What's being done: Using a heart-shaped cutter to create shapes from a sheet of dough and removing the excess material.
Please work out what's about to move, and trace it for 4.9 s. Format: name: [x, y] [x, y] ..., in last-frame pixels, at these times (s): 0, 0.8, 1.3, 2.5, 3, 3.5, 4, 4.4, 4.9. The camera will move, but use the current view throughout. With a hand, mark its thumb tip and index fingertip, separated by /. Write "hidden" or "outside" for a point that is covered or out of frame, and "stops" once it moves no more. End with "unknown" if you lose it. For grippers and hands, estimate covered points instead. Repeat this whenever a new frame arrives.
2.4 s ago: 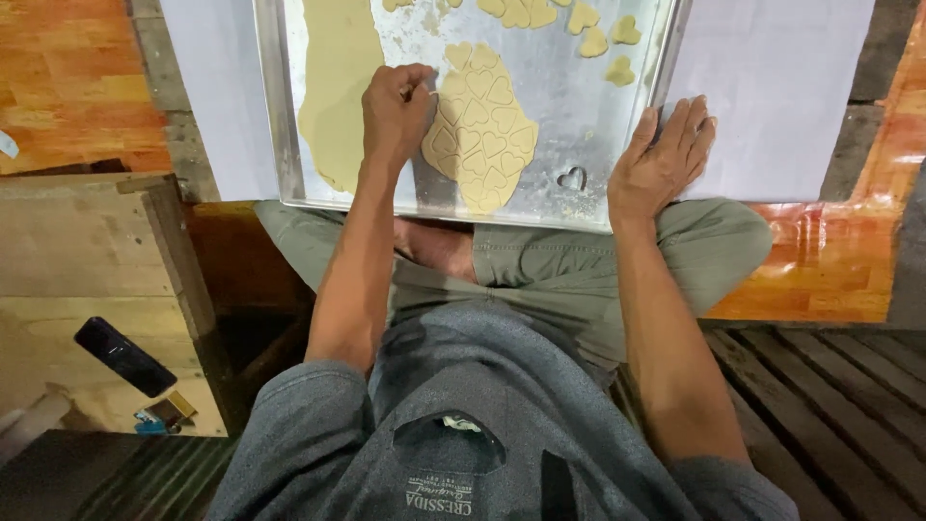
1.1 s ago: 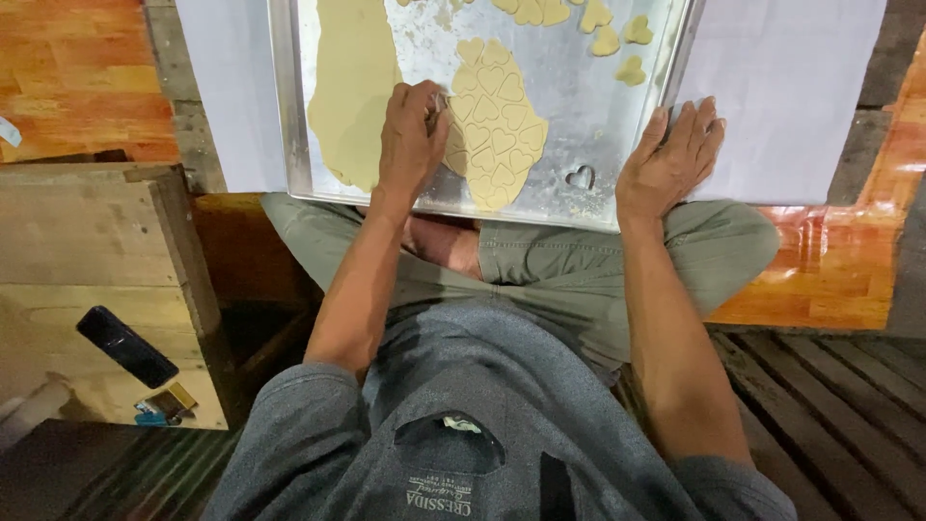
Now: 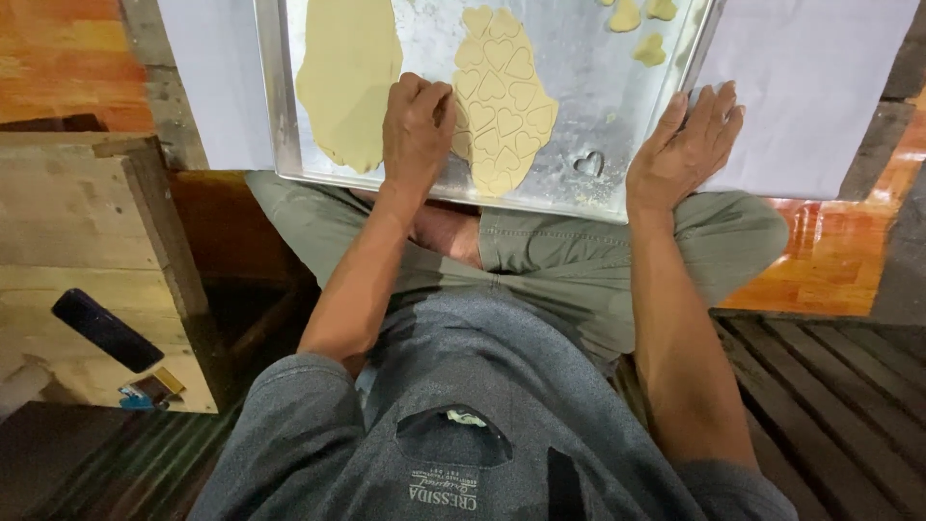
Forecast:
bunch of dough scraps: [454, 116] [453, 101] [440, 112] [429, 131] [439, 132] [445, 140] [446, 151] [441, 152] [433, 126]
left hand: [450, 102]/[449, 92] [453, 107]/[449, 96] [442, 116]/[434, 112] [434, 137]/[430, 127] [438, 145]/[438, 127] [453, 151]/[438, 126] [451, 160]/[446, 153] [455, 153]/[440, 155] [449, 139]/[433, 110]

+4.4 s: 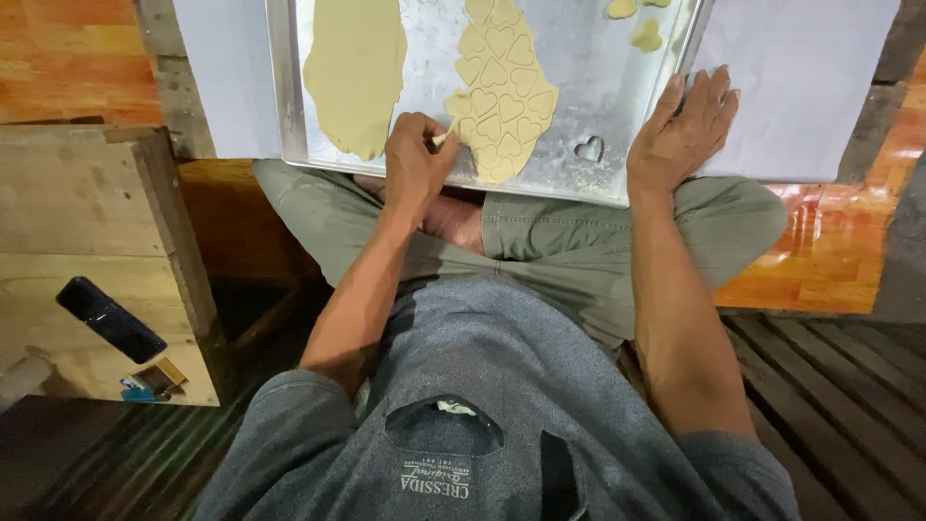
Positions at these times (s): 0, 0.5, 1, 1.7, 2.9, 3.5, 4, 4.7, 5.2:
bunch of dough scraps: [440, 139] [433, 114] [447, 113] [454, 102] [411, 102] [423, 128] [435, 131] [393, 134] [333, 92]
left hand: [454, 138]/[440, 141] [448, 125]/[433, 98] [454, 121]/[448, 109] [453, 124]/[459, 92] [438, 92]/[428, 106] [424, 134]/[419, 118] [434, 139]/[430, 133] [406, 133]/[402, 131] [351, 99]/[346, 96]
right hand: [676, 84]/[694, 73] [675, 86]/[693, 75] [676, 85]/[694, 74] [676, 88]/[695, 76] [668, 88]/[695, 72] [465, 126]/[460, 108] [455, 111]/[452, 96] [474, 122]/[476, 115] [482, 123]/[483, 115]

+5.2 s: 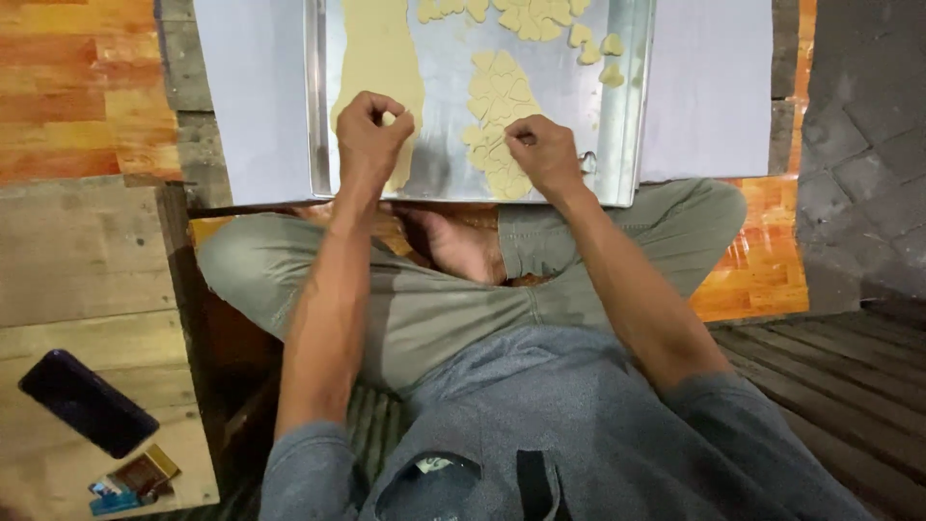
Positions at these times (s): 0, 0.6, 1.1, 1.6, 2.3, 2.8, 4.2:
left hand: [407, 124]/[402, 122] [401, 120]/[396, 116] [412, 122]/[408, 117] [405, 115]/[407, 99] [408, 124]/[416, 110] [410, 126]/[418, 113] [414, 128]/[423, 117]
right hand: [512, 143]/[511, 136] [482, 121]/[482, 120] [512, 106]/[513, 99] [567, 97]/[565, 94] [550, 127]/[548, 116] [546, 128]/[544, 120] [536, 118]/[538, 118]

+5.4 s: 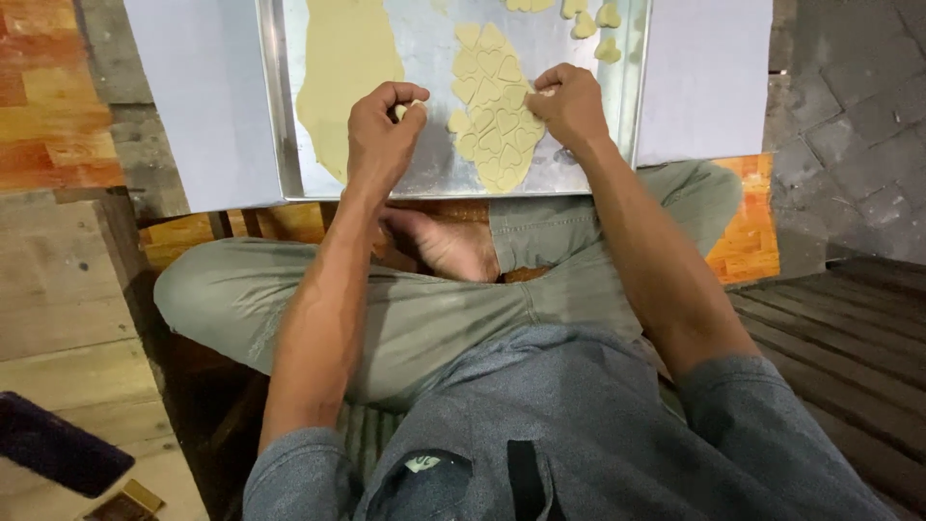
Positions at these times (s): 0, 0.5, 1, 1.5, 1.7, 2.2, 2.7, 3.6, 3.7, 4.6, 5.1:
thin dough trimmings: [541, 93] [527, 81] [524, 84] [523, 79] [522, 76] [528, 52] [522, 44] [513, 50] [513, 50] [505, 79] [522, 89]
right hand: [533, 101]/[538, 90] [536, 84]/[531, 82] [525, 85]/[526, 83] [529, 65]/[527, 67] [527, 64]/[527, 57] [523, 56]/[525, 45] [520, 54]/[516, 30] [511, 53]/[511, 48] [513, 53]/[513, 52] [511, 86]/[509, 86] [530, 95]/[530, 94]

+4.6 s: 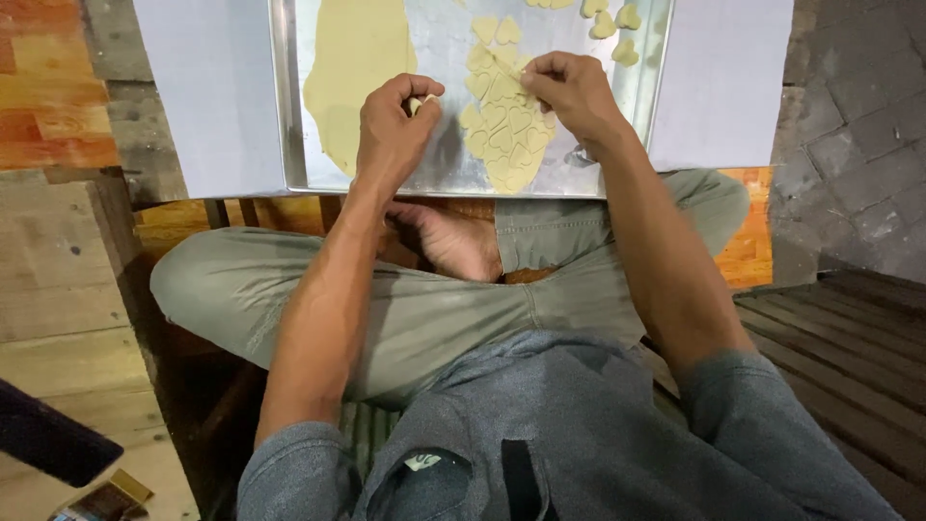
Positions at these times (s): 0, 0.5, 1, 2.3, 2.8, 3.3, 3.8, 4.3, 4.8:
bunch of dough scraps: [417, 104] [416, 107] [417, 107] [425, 129] [409, 101] [458, 133] [423, 125] [435, 131] [437, 130]
thin dough trimmings: [521, 75] [538, 86] [520, 85] [511, 132] [559, 106] [466, 107] hidden hidden hidden
left hand: [433, 108]/[442, 94] [433, 111]/[441, 97] [434, 110]/[442, 97] [404, 65]/[422, 108] [435, 95]/[438, 93] [444, 96]/[461, 116] [418, 70]/[428, 112] [432, 81]/[442, 112] [435, 82]/[444, 113]
right hand: [527, 82]/[524, 82] [546, 93]/[545, 92] [519, 94]/[521, 81] [487, 136]/[488, 130] [532, 105]/[532, 81] [472, 122]/[471, 117] [549, 115]/[550, 98] [543, 170]/[545, 161] [531, 171]/[535, 170]

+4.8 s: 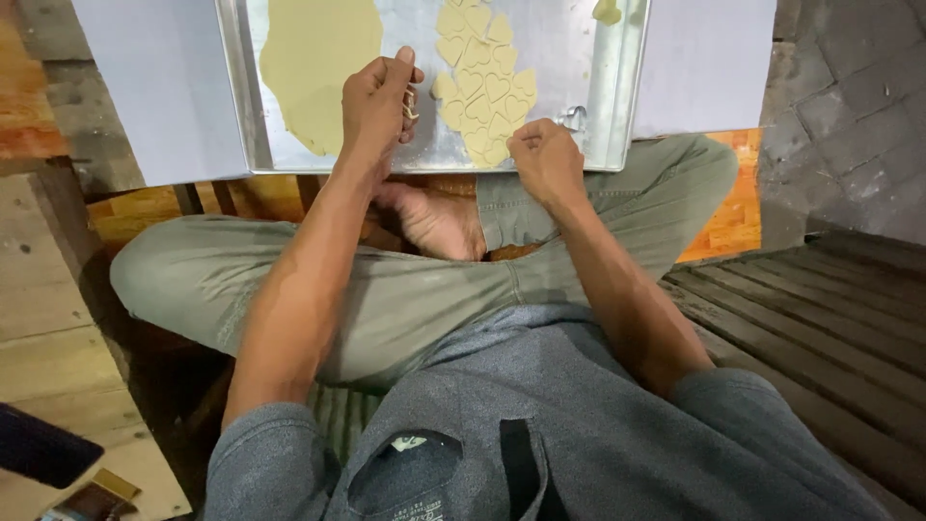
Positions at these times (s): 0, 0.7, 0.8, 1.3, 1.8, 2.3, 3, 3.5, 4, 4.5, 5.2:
strip of excess dough: [506, 148] [514, 120] [525, 103] [567, 78] [555, 105] [538, 86] [528, 68] [521, 94] [522, 65] [516, 67] [495, 52]
right hand: [514, 145]/[518, 144] [524, 119]/[527, 107] [532, 104]/[537, 94] [577, 76]/[584, 64] [534, 115]/[537, 96] [535, 93]/[540, 87] [540, 64]/[541, 48] [519, 98]/[511, 88] [534, 57]/[538, 32] [510, 77]/[501, 51] [501, 54]/[499, 47]

